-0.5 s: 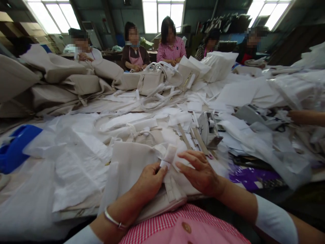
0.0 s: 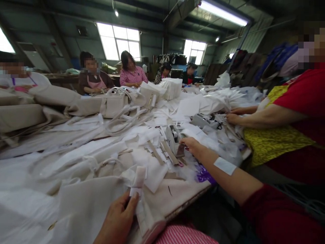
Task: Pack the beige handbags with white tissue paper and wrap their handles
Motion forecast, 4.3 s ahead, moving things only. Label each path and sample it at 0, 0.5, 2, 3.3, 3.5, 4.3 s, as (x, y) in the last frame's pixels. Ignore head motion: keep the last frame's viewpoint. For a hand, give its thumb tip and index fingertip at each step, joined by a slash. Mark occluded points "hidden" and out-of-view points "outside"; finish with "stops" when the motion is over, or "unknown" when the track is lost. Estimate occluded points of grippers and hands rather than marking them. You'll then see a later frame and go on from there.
beige handbag with white wrapping: (104, 207) (108, 200) (111, 223) (110, 226) (108, 233) (108, 225)
left hand: (139, 192)/(143, 194) (139, 192)/(142, 195) (136, 199)/(138, 205) (139, 197)/(144, 201) (128, 217)/(126, 207) (42, 203)/(38, 211)
right hand: (179, 137)/(179, 137) (181, 153)/(183, 156) (133, 193)/(143, 198) (138, 192)/(138, 193) (139, 188)/(139, 200) (133, 194)/(136, 193)

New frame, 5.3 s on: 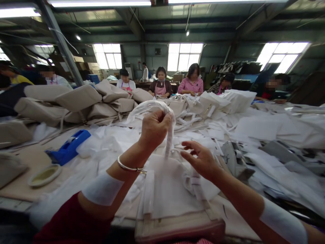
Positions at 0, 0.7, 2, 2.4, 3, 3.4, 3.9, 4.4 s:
long strap in white foam sleeve: (160, 110) (156, 144) (136, 102) (153, 121) (158, 111) (163, 136) (155, 144) (174, 138)
left hand: (172, 114)/(172, 121) (156, 142)/(160, 165) (138, 105)/(132, 109) (142, 119)/(139, 123) (155, 115)/(153, 107) (170, 148)/(172, 153) (161, 120)/(156, 129) unknown
right hand: (181, 152)/(181, 144) (173, 154)/(172, 153) unknown

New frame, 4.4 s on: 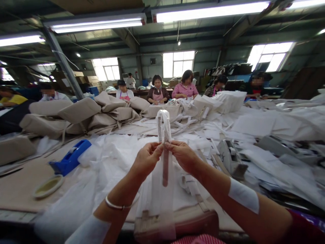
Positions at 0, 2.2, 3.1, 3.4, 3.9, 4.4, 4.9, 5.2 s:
long strap in white foam sleeve: (165, 139) (111, 96) (154, 146) (156, 150) (157, 153) (159, 150) (149, 153) (149, 153)
right hand: (164, 143)/(161, 146) (161, 147)/(159, 145) (162, 163)/(154, 163) (161, 163)/(160, 164) (159, 167)/(157, 171) (157, 166)/(165, 172) (156, 178)/(157, 184) (156, 178)/(159, 182)

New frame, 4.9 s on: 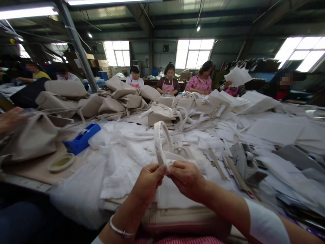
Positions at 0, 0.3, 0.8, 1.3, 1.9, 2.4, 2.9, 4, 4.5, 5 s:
long strap in white foam sleeve: (164, 147) (164, 147) (164, 152) (176, 153) (172, 155) (170, 159) (172, 163) (168, 161) (169, 167) (170, 170)
left hand: (166, 166)/(165, 174) (169, 172)/(166, 178) (169, 177)/(171, 178) (175, 180)/(176, 183) (174, 174)/(173, 179) (173, 179)/(173, 184) (172, 181)/(174, 181) (172, 164)/(170, 170) (169, 177)/(168, 179) (160, 161)/(164, 155)
right hand: (170, 175)/(170, 181) (171, 175)/(173, 179) (169, 179)/(174, 186) (175, 170)/(177, 178) (173, 183)/(176, 187) (170, 177)/(176, 182) (176, 166)/(182, 176) (166, 173)/(172, 178) (168, 170)/(172, 171) (168, 174)/(171, 177)

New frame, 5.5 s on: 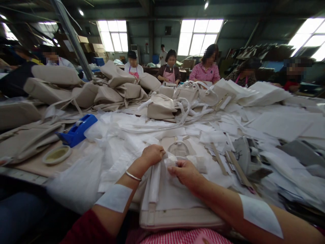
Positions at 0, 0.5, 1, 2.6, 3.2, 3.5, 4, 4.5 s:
beige handbag with white wrapping: (179, 191) (179, 191) (179, 191) (185, 189) (189, 188) (189, 189) (187, 190) (185, 192)
left hand: (164, 153)/(162, 155) (162, 148)/(162, 149) (174, 158)/(168, 165) (169, 205)/(169, 214) (173, 188)/(177, 191) (169, 188)/(164, 179) (169, 187)/(171, 184) (171, 187)/(171, 191)

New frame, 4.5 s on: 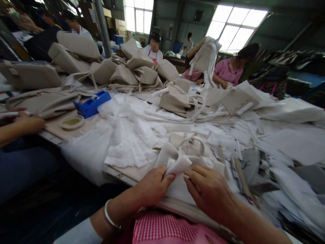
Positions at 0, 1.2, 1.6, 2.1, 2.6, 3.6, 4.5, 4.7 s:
thin beige strip: hidden (224, 154) (232, 153) (227, 159) (229, 174) (207, 183) (175, 172) (175, 169)
left hand: (174, 174)/(173, 179) (175, 173)/(170, 178) (173, 171)/(170, 171) (175, 170)/(172, 173) (174, 170)/(170, 176) (174, 169)/(172, 175) (169, 164)/(166, 175) (169, 166)/(166, 175)
right hand: (185, 182)/(182, 182) (226, 157)/(233, 159) (230, 152)/(228, 153) (229, 156)/(223, 147) (221, 161)/(216, 158) (206, 180)/(193, 156) (176, 173)/(176, 179) (175, 171)/(179, 176)

